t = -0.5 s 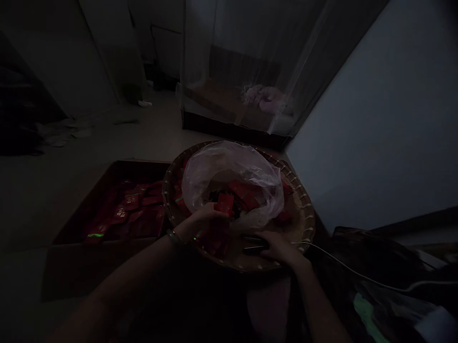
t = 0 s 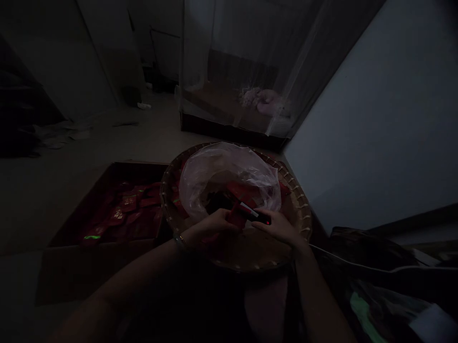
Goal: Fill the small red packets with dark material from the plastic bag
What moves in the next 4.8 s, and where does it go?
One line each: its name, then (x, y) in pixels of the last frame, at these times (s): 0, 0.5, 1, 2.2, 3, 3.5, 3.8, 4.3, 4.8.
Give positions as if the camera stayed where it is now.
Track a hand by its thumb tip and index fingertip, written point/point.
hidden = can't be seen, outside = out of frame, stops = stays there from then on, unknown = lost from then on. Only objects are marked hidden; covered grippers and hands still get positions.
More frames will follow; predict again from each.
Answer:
small red packet: (237, 216) (236, 219) (233, 220) (213, 239) stops
small red packet: hidden hidden hidden hidden (238, 198) (231, 192) (230, 191) stops
black corded heat sealer: (259, 217) (255, 210) (250, 210) (268, 249) stops
left hand: (240, 232)/(242, 224) (228, 231)/(230, 232) (226, 230)/(229, 230) unknown
right hand: (252, 222)/(249, 211) (249, 213)/(248, 207) (246, 212)/(244, 207) (256, 216)/(253, 215) (240, 196)/(239, 198) (234, 198)/(233, 195) (239, 194)/(232, 192) (245, 185)/(241, 174) (240, 186)/(241, 186)

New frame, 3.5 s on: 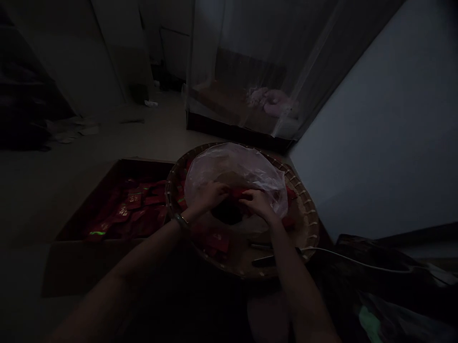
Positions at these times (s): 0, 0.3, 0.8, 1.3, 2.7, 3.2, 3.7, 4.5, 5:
small red packet: (236, 194) (235, 193) (236, 191) (233, 192) (231, 193) (232, 193) (236, 196) (224, 193) (225, 194)
right hand: (240, 201)/(238, 198) (245, 197)/(238, 195) (251, 188)/(248, 177) (246, 189)/(247, 188) (233, 195)/(233, 193) (238, 190)/(232, 197) (244, 187)/(236, 196) (231, 217)/(226, 203) (239, 200)/(237, 196)

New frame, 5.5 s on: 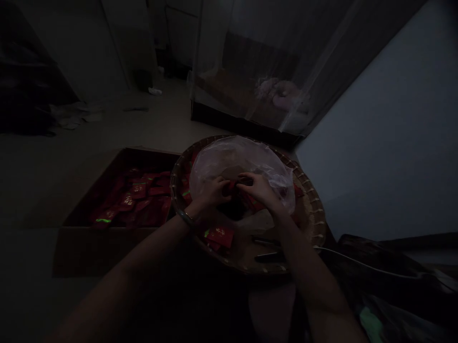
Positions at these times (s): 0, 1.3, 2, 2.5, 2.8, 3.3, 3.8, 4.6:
small red packet: (231, 188) (239, 196) (240, 197) (236, 198) (240, 207) (251, 212) (249, 213) (226, 214)
black corded heat sealer: (276, 251) (276, 251) (276, 251) (279, 228) (281, 214) (268, 205) (265, 205) (281, 250)
left hand: (230, 196)/(234, 185) (241, 205)/(241, 200) (245, 203)/(240, 203) (243, 207)/(241, 203) (249, 214)/(246, 211) (253, 225)/(249, 224) (251, 224)/(247, 222) (239, 220)/(238, 218)
right hand: (238, 185)/(236, 176) (242, 194)/(242, 195) (252, 199)/(253, 198) unknown

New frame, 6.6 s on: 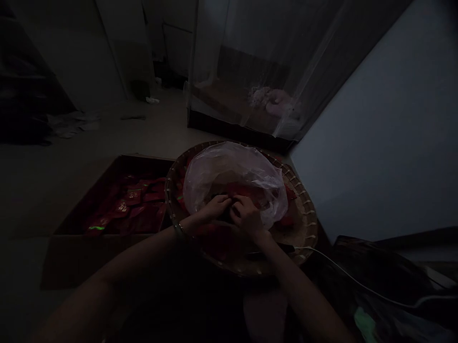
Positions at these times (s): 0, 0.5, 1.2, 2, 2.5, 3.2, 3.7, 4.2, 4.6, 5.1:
small red packet: (231, 206) (232, 200) (234, 194) (234, 194) (231, 198) (219, 196) (220, 196) (223, 195) stops
right hand: (234, 207)/(231, 207) (239, 197)/(234, 188) (239, 198)/(240, 199) (238, 194)/(233, 197) (234, 196)/(228, 198) (220, 205)/(218, 200) (226, 204)/(224, 203) (237, 199)/(234, 194) (232, 195)/(224, 188) (236, 191)/(233, 186)

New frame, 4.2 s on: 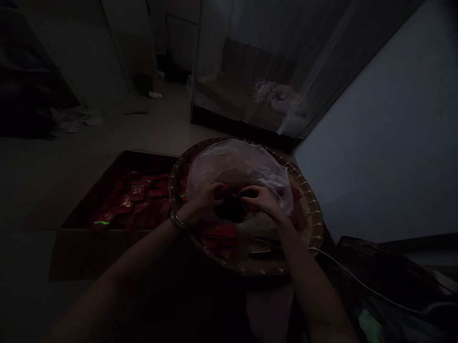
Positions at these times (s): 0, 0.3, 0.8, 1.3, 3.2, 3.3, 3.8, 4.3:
small red packet: (227, 193) (226, 193) (229, 193) (230, 195) (233, 199) (232, 201) (238, 209) (242, 210)
black corded heat sealer: (270, 250) (270, 250) (270, 250) (270, 250) (274, 250) (273, 247) (271, 208) (264, 203)
left hand: (225, 199)/(226, 187) (225, 201)/(227, 189) (225, 200)/(226, 187) (228, 202)/(227, 196) (236, 207)/(236, 201) (237, 207)/(236, 203) (243, 214)/(242, 207) (244, 219)/(244, 213)
right hand: (242, 198)/(239, 192) (237, 193)/(229, 187) (241, 190)/(238, 184) (236, 198)/(234, 195) (264, 254)/(255, 234) (265, 252)/(255, 232) (264, 215)/(261, 202) (254, 206)/(252, 198)

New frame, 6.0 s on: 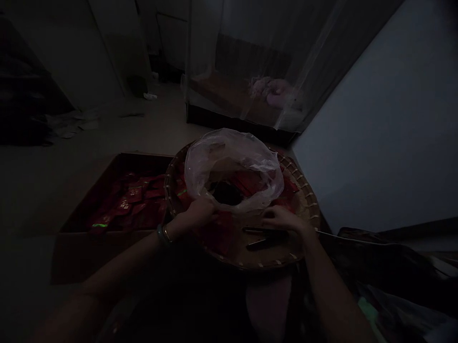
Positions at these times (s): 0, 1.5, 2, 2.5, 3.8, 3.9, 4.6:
right hand: (261, 219)/(258, 218) (231, 178)/(228, 176) (235, 177)/(236, 179) (234, 176)/(228, 176) (230, 202)/(226, 196) (231, 200)/(226, 195) (232, 179)/(229, 175)

